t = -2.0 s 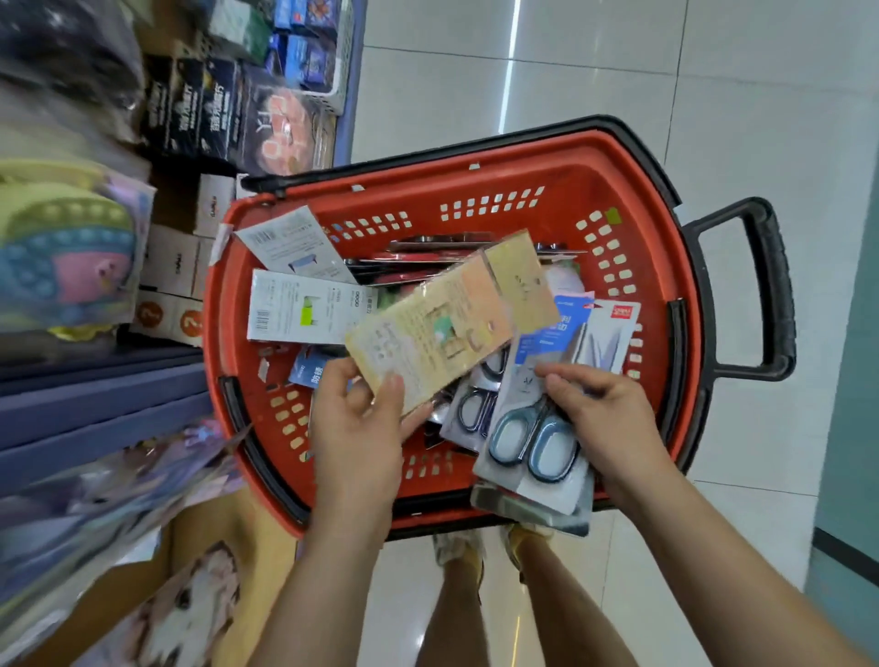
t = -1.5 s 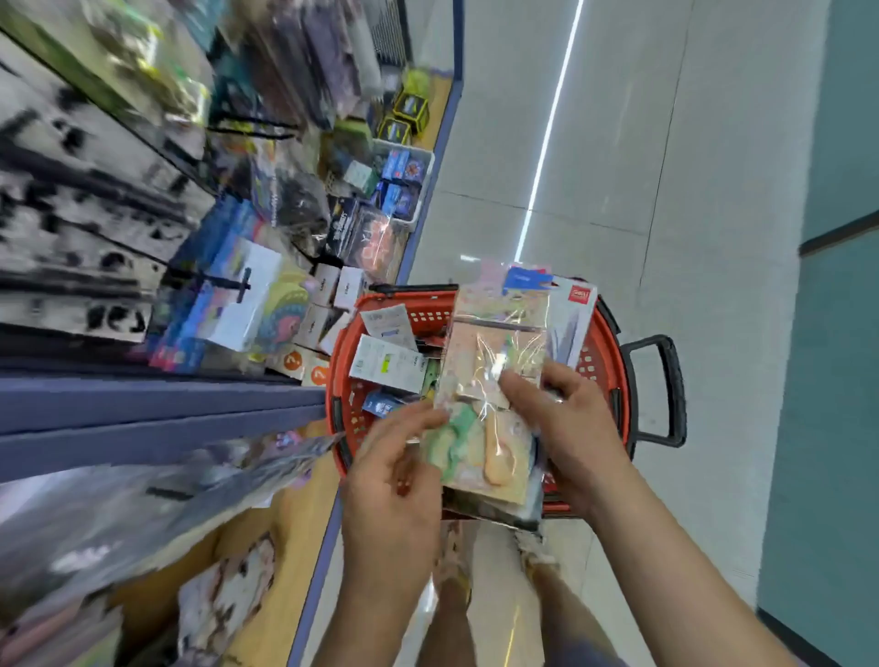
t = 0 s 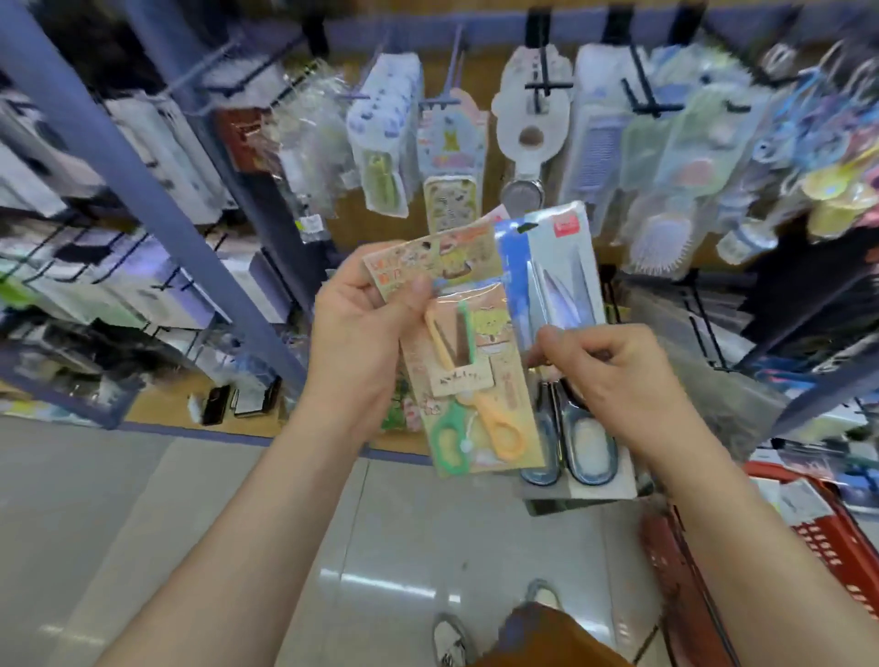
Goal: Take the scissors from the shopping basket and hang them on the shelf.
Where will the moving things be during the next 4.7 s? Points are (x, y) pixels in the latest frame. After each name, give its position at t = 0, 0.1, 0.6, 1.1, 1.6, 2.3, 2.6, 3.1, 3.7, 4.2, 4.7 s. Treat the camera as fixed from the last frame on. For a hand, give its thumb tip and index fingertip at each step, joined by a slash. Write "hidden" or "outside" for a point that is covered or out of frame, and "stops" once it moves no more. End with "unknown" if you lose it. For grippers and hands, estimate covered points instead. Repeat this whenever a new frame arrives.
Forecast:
yellow pack of green and orange scissors: (460, 351) (425, 297) outside outside outside outside outside outside outside stops
pack of teal-handled scissors: (566, 351) (545, 280) outside outside outside outside outside outside outside outside outside
pack of pink scissors: (488, 216) (415, 107) hidden hidden hidden hidden outside outside outside outside outside
left hand: (431, 281)/(424, 261) (406, 222)/(391, 194) outside outside outside outside outside outside outside outside outside
right hand: (537, 326)/(527, 368) (508, 278)/(493, 304) outside outside outside outside outside outside outside outside outside

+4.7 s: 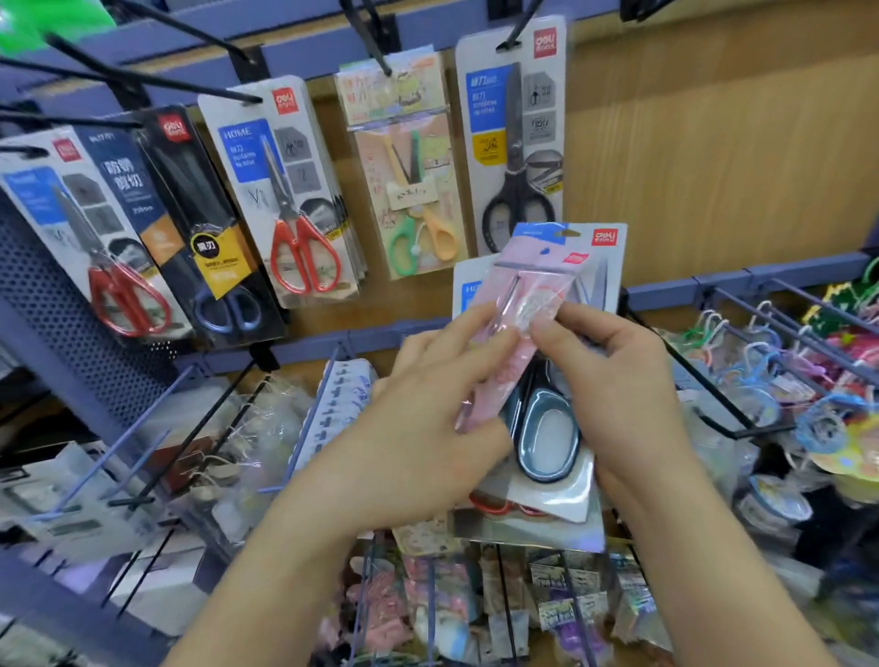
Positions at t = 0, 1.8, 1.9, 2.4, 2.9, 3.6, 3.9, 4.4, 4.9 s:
pack of teal-handled scissors: (560, 385) (493, 270) (492, 274) (537, 274) (555, 304) (563, 334) (461, 338) (491, 256) (303, 462)
pack of pink scissors: (519, 323) (391, 200) (397, 196) (404, 179) (407, 157) stops
packs of red-handled scissors: (474, 296) (489, 454) (483, 452) (465, 233) (482, 261) (348, 371) (369, 392) (429, 430) (495, 392)
left hand: (497, 421)/(537, 318) outside (346, 54)/(336, 20) (373, 174)/(345, 107) (423, 207)/(408, 170) (295, 331)/(324, 317) (306, 344)/(339, 326) (344, 277)/(377, 252) (238, 340)/(245, 339)
right hand: (529, 321)/(514, 316) (429, 226)/(429, 235) (432, 221)/(432, 234) (523, 245)/(514, 224) (564, 270)/(620, 192) (575, 311)/(548, 303) (413, 383)/(412, 366) (441, 436)/(436, 406) (510, 365)/(483, 327)

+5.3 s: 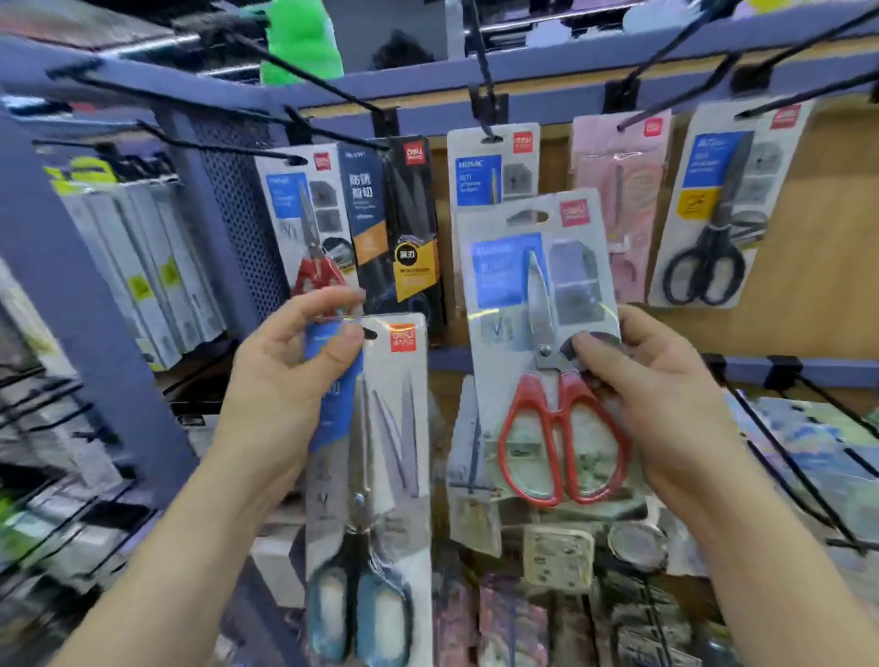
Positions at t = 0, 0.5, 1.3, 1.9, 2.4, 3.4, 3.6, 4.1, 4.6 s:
pack of teal-handled scissors: (368, 495) (343, 495) (218, 481) (276, 477) (299, 463) (727, 457) (801, 445) outside outside
packs of red-handled scissors: (549, 351) (422, 303) (255, 255) (301, 248) (324, 262) stops
left hand: (359, 329)/(366, 301) (389, 350)/(392, 382) (204, 323)/(228, 368) (239, 322)/(229, 298) (248, 296)/(275, 337) (662, 298)/(663, 326) (706, 277)/(714, 310) outside outside
right hand: (572, 337)/(557, 322) (449, 268)/(439, 310) (212, 139)/(224, 170) (310, 254)/(323, 282) (345, 288)/(341, 331) (791, 501)/(804, 390) outside outside outside

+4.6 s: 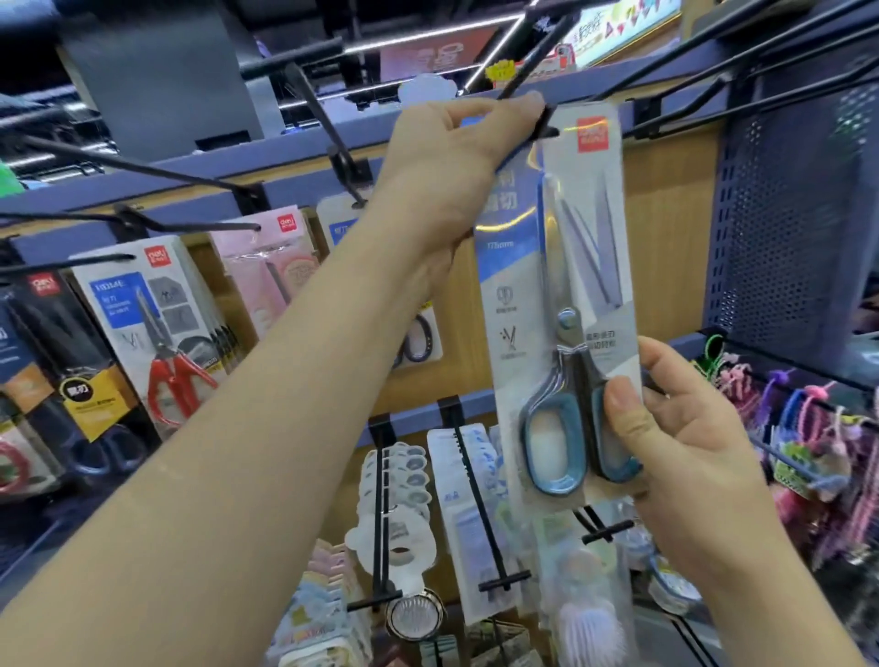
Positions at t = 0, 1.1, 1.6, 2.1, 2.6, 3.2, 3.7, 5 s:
pack of teal-handled scissors: (563, 309) (483, 264) stops
left hand: (536, 105)/(538, 126) (372, 357)/(391, 343) outside outside outside outside outside outside
right hand: (613, 385)/(587, 347) (538, 342)/(541, 314) outside unknown

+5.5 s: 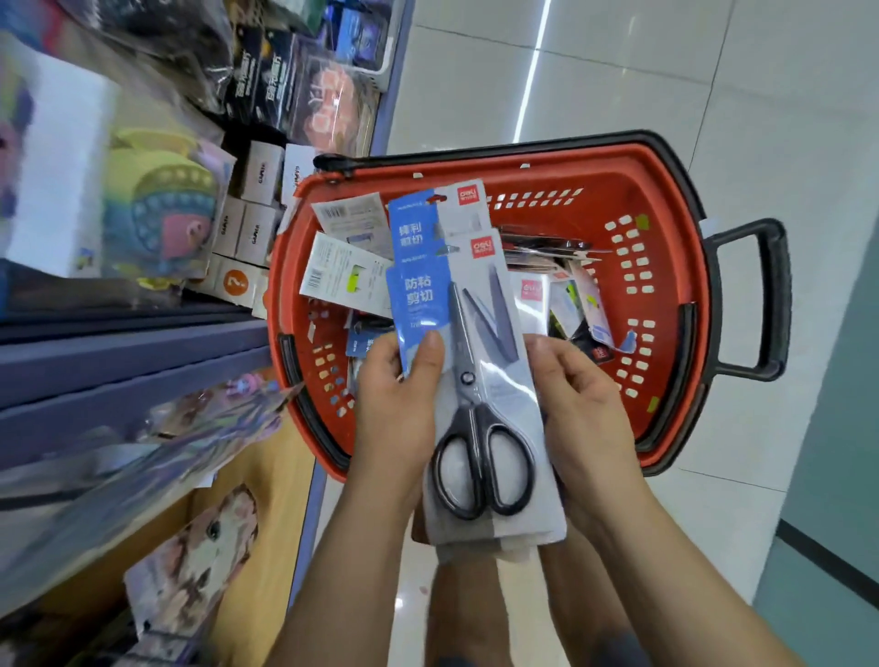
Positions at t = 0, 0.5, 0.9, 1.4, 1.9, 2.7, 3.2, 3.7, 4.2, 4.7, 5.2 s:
pack of black-handled scissors: (474, 392) (476, 428) (522, 489) hidden hidden hidden hidden hidden hidden hidden hidden
pack of navy-handled scissors: (442, 227) (475, 218) (394, 243) outside hidden hidden hidden hidden hidden hidden hidden
pack of navy-handled scissors: (530, 303) (579, 335) (574, 396) outside hidden hidden hidden hidden hidden hidden hidden
left hand: (433, 333)/(442, 329) (435, 353)/(458, 344) (438, 413)/(454, 409) outside unknown
right hand: (531, 344)/(504, 347) (562, 285)/(553, 262) (582, 303)/(515, 316) outside unknown

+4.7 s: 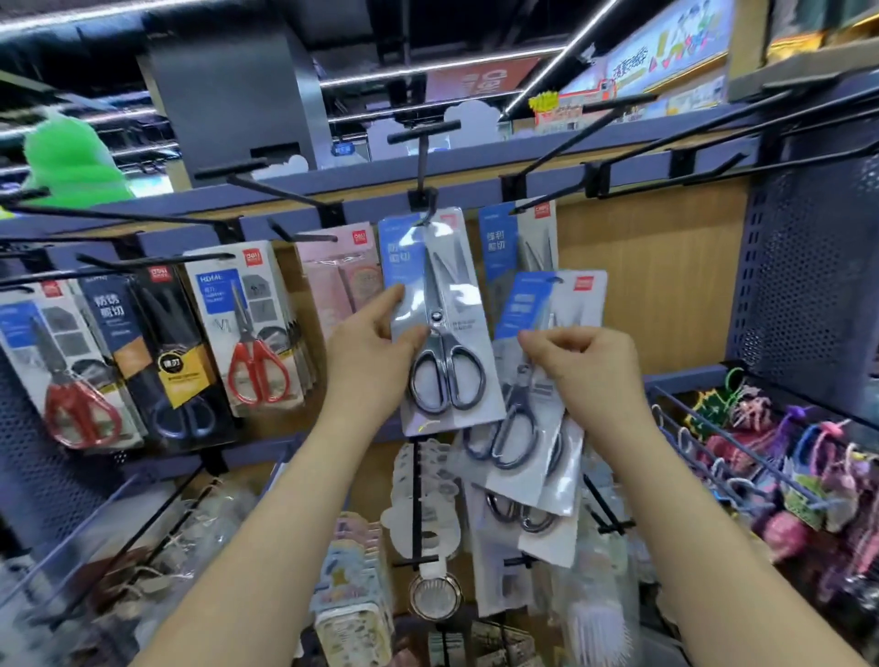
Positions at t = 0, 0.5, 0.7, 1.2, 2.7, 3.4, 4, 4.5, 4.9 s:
pack of black-handled scissors: (439, 319) (447, 302) (467, 283) stops
pack of navy-handled scissors: (529, 385) (573, 409) (569, 414) (580, 381) (535, 294) (556, 359) hidden hidden hidden
pack of navy-handled scissors: (560, 474) (621, 512) (622, 530) (653, 463) (670, 432) (652, 377) (626, 327) (600, 336) (539, 311)
pack of navy-handled scissors: (529, 529) (577, 583) (567, 595) (622, 622) (702, 596) (719, 428) (694, 402) (664, 407) (693, 372)
left hand: (425, 322)/(398, 280) (428, 342)/(413, 298) (557, 363)/(549, 361) (545, 357)/(543, 340) (497, 326)/(499, 274) (628, 213)/(625, 210) (595, 148)/(598, 168) (568, 273)/(542, 202) (513, 287)/(502, 233)
right hand: (519, 328)/(521, 348) (583, 371)/(626, 311) (577, 373)/(637, 310) (642, 390)/(628, 383) (675, 369)/(719, 304) (681, 338)/(683, 294) (664, 276)/(680, 232) (638, 282)/(639, 245) (743, 272)/(767, 218)

